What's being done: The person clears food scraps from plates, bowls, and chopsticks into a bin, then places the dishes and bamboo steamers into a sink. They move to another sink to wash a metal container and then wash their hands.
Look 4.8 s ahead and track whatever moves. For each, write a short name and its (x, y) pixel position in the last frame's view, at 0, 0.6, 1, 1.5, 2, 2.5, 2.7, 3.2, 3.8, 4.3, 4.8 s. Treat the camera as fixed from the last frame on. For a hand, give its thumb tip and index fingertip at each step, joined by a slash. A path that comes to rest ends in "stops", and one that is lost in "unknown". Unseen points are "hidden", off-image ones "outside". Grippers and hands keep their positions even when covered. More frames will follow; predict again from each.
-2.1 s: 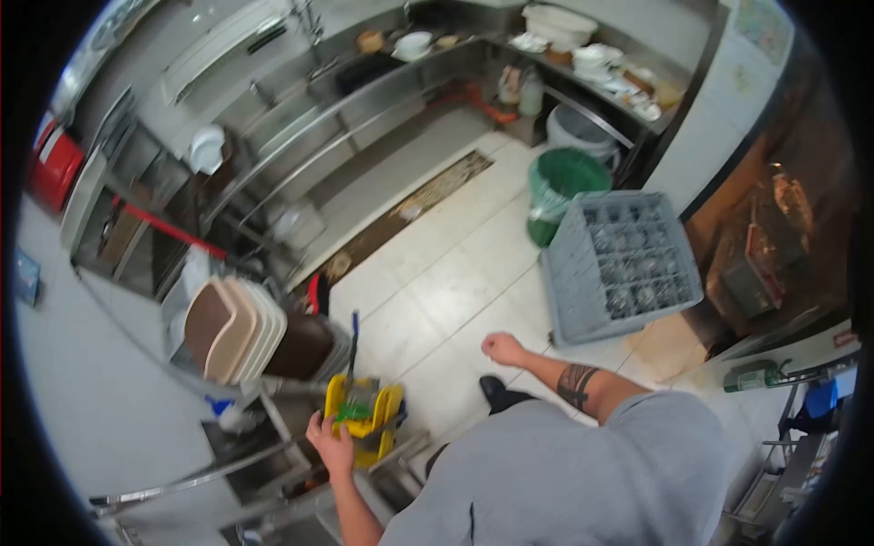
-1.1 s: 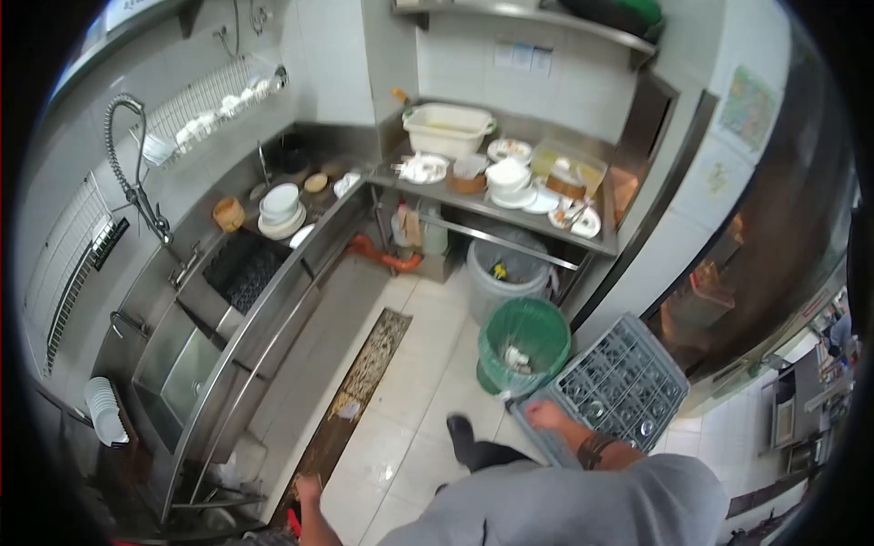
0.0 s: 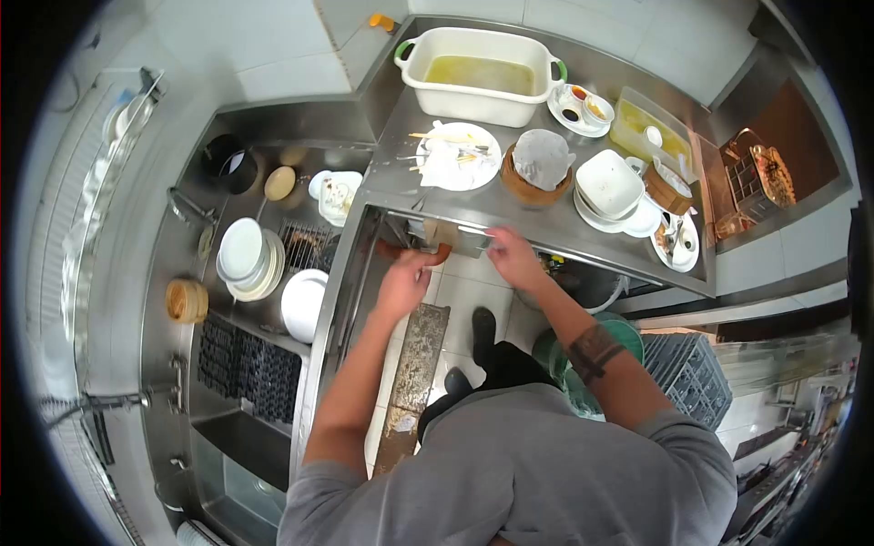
crumpled white napkin: (442, 167) (451, 172) (499, 156) (610, 354) hidden hidden hidden hidden hidden hidden hidden
white ceramic spoon: hidden hidden (443, 139) (443, 139) (432, 136) (422, 133) (404, 132) (448, 110) (637, 117) hidden hidden
small white sauce dish: hidden hidden hidden (482, 140) (482, 140) (483, 139) (480, 138) (498, 105) (648, 108) hidden hidden
wooden chopsticks: (464, 154) (464, 154) (464, 154) (464, 154) (464, 154) (464, 154) (464, 154) (464, 154) (464, 154) (463, 164) (399, 160)
left hand: (428, 271)/(431, 261) (444, 160)/(450, 152) (501, 174)/(510, 165) (437, 154)/(441, 148) (448, 145)/(455, 138) (428, 135)/(429, 131) (418, 129)/(419, 127) (449, 128)/(451, 122) (587, 122)/(593, 108) (434, 159)/(441, 151) (372, 170)/(378, 159)
right hand: (492, 249)/(488, 232) (477, 166)/(476, 155) (516, 162)/(518, 157) (627, 348)/(640, 355) (487, 155)/(486, 147) (488, 134)/(492, 131) (486, 133)/(491, 130) (501, 109)/(506, 105) (638, 104)/(637, 105) (599, 80)/(598, 79) (457, 135)/(464, 132)

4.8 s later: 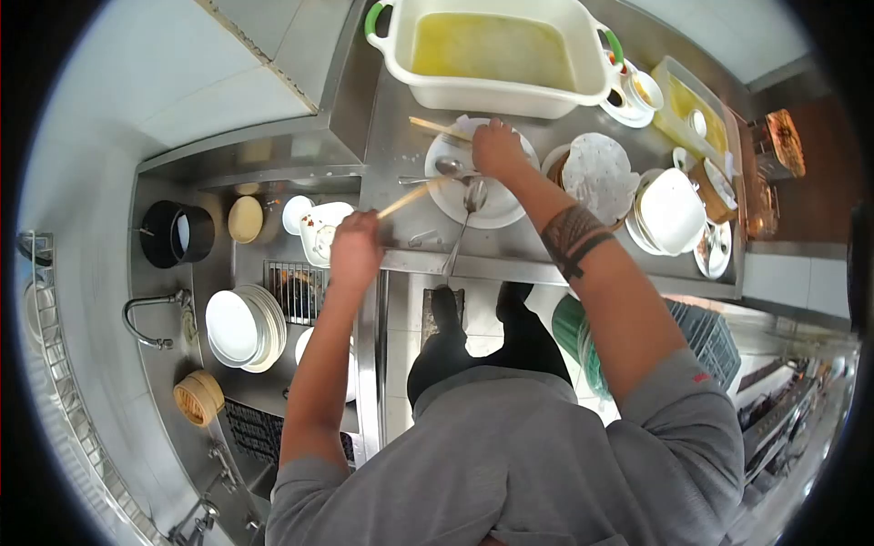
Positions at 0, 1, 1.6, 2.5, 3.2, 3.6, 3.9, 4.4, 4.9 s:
large white plate with sauce smear: (481, 175) (481, 175) (481, 175) (481, 175) (481, 175) (481, 175) (481, 175) (482, 173) (439, 196)
wooden chopsticks: (407, 199) (657, 321) (658, 351) (649, 356) hidden hidden hidden hidden hidden
wooden chopsticks with paper wrapper: (448, 130) (700, 343) (724, 352) (647, 383) hidden hidden hidden hidden hidden
long metal spoon: (466, 221) (466, 221) (466, 221) (466, 221) (481, 222) (454, 184) (468, 116) hidden hidden
metal cutlery: (444, 171) (444, 171) (444, 171) (444, 171) (444, 171) (480, 187) (512, 146) hidden hidden
left hand: (377, 232)/(382, 214) (656, 361)/(651, 364) (646, 387)/(643, 389) (646, 375)/(644, 374) (477, 208)/(452, 173) (457, 204)/(457, 187) (446, 122)/(450, 114) (444, 152)/(430, 147) (369, 241)/(363, 231)
right hand: (479, 143)/(486, 135) (697, 345)/(700, 336) (731, 342)/(733, 341) (654, 375)/(650, 369) (583, 322)/(579, 309) (508, 185)/(509, 169) (521, 141)/(522, 146) (532, 189)/(539, 187) (480, 225)/(480, 188)

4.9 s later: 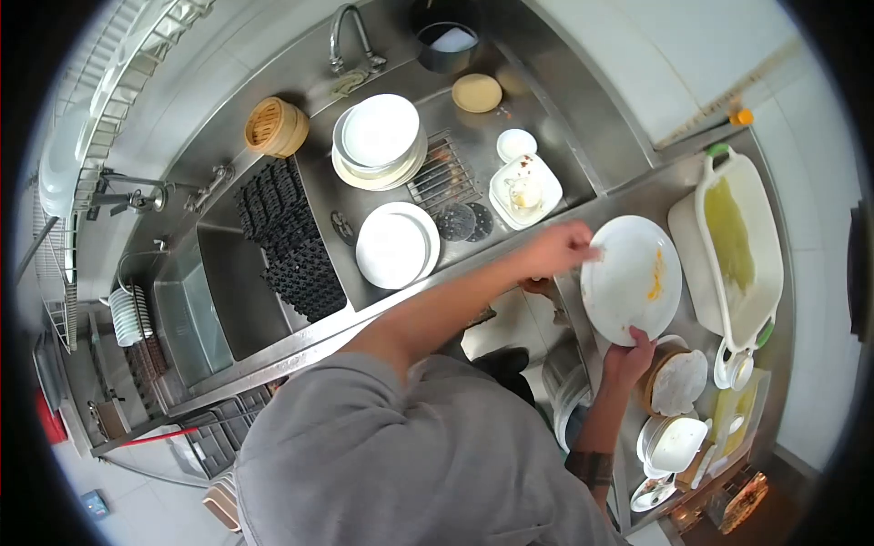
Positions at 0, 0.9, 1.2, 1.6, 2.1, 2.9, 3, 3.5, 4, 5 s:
large white plate with sauce smear: (631, 280) (403, 242) (392, 248) stops
bamboo steamer basket: (669, 378) (669, 378) (669, 378) (674, 380) (673, 370) (678, 381) (671, 372) (620, 353) (345, 207) (263, 125)
white steamer paper liner: (680, 382) (680, 382) (680, 382) (689, 382) (690, 376) (611, 497) (562, 500) hidden hidden hidden
left hand: (585, 247)/(585, 235) (391, 231)/(392, 214) (404, 215)/(405, 207) (556, 278)/(557, 273) (687, 356)/(685, 347) (694, 381)/(692, 369) (681, 369)/(678, 351) (593, 367)/(595, 329) (289, 255)/(291, 239) (228, 135)/(252, 134)
right hand: (634, 326)/(651, 308) (426, 208)/(427, 194) (444, 227)/(444, 230) (671, 365)/(675, 367) (670, 380)/(669, 383) (617, 523)/(623, 523) (570, 520)/(572, 522) (619, 451)/(640, 434) (340, 230)/(357, 200) (266, 126)/(302, 119)

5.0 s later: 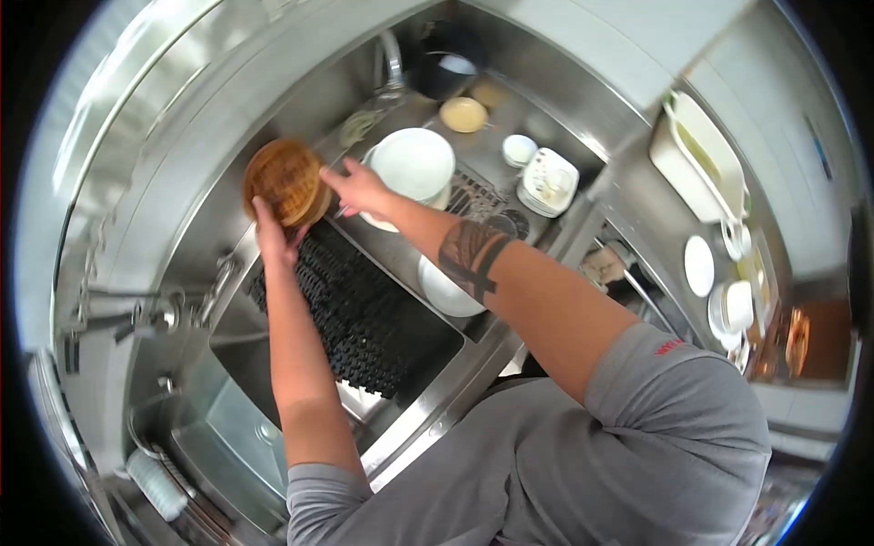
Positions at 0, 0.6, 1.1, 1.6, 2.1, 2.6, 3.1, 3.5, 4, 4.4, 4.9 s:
small white plate: (699, 265) (699, 265) (702, 259) (543, 208) (480, 264) (482, 275) stops
small glass pitcher: (550, 184) (550, 184) (550, 184) (550, 184) (550, 184) (553, 184) (551, 166) (650, 185) (659, 188) stops
stack of square white bowls: (736, 306) (736, 306) (736, 306) (736, 306) (736, 306) (736, 306) (736, 306) (738, 305) (737, 304) (741, 295) (750, 286)
left hand: (257, 196)/(276, 196) (279, 217)/(279, 239) (450, 259)/(434, 246) (448, 218)/(447, 222) (464, 245)/(452, 237) (574, 188)/(569, 162) (579, 188)/(572, 154) (671, 201)/(670, 173) (740, 298)/(742, 277) (750, 277)/(747, 272) (755, 268)/(750, 264)
right hand: (324, 168)/(348, 162) (680, 288)/(683, 286) (703, 270)/(701, 270) (570, 206)/(562, 197) (504, 244)/(495, 239) (714, 285)/(709, 281) (715, 331)/(711, 330) (745, 319)/(747, 326) (738, 307)/(742, 312) (746, 307)/(747, 310) (760, 297)/(754, 293)

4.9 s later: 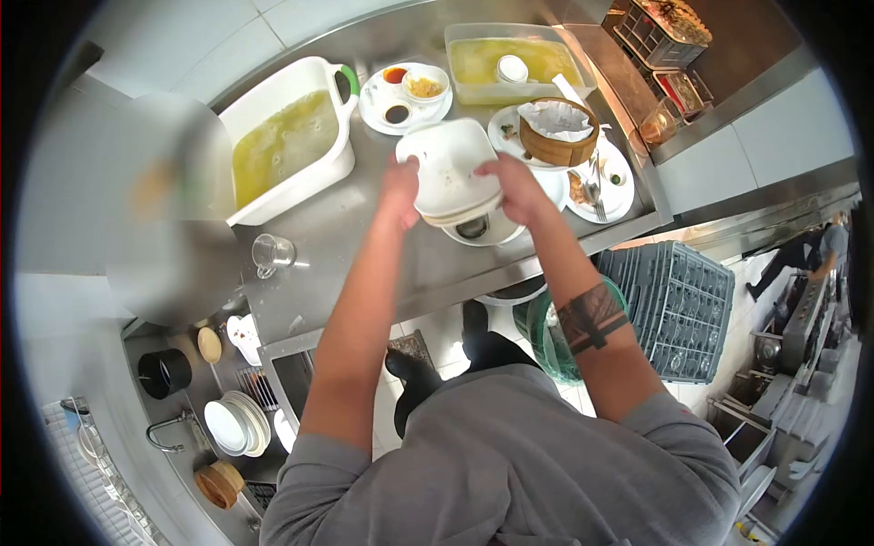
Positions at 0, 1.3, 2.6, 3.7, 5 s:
stack of square white bowls: (451, 169) (244, 394) hidden (244, 335) (244, 335)
round white bowl with yellow sauce: (481, 228) (481, 228) (484, 188) (258, 421) (300, 371)
metal serving spoon: (472, 227) (414, 195) hidden hidden hidden
left hand: (418, 151)/(418, 145) (238, 408)/(234, 399) (323, 296)/(314, 276) (265, 443)/(271, 438) (283, 393)/(281, 391)
right hand: (478, 161)/(477, 154) (408, 173)/(405, 183) (510, 211)/(519, 211) (445, 202)/(443, 186) (414, 264)/(407, 251)

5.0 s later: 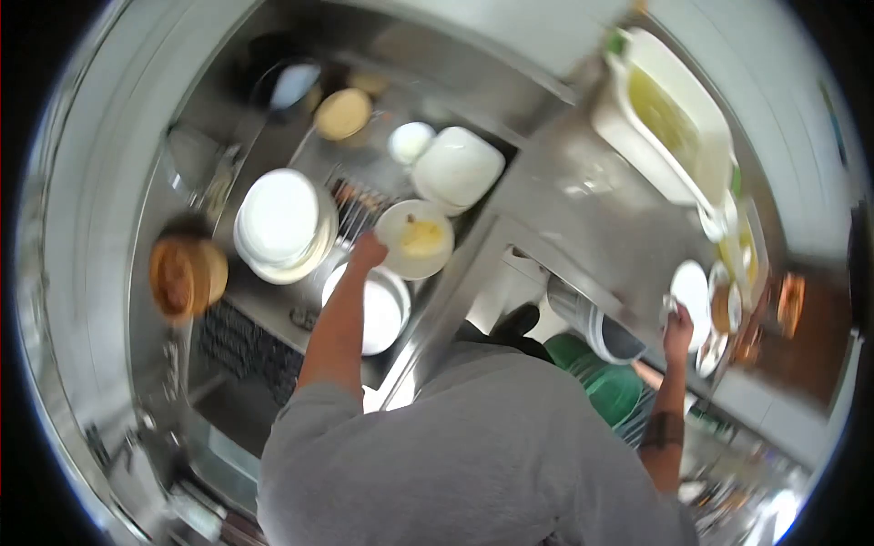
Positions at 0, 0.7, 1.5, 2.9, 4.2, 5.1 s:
round white plate: (690, 293) (690, 293) (665, 289) (435, 318) (365, 321) (365, 321)
small white side plate: hidden (700, 331) (671, 291) (448, 336) (342, 300) (350, 266)
bamboo steamer basket: (725, 306) (725, 306) (735, 317) (742, 292) (163, 280) (163, 280)
left hand: (381, 244)/(374, 238) (653, 291)/(650, 277) (668, 275)/(667, 259) (408, 352)/(401, 340) (329, 314)/(328, 302) (337, 251)/(334, 234)
right hand: (673, 311)/(672, 297) (706, 331)/(708, 345) (737, 327)/(747, 325) (747, 316)/(751, 308) (351, 261)/(358, 257) (561, 349)/(556, 347)

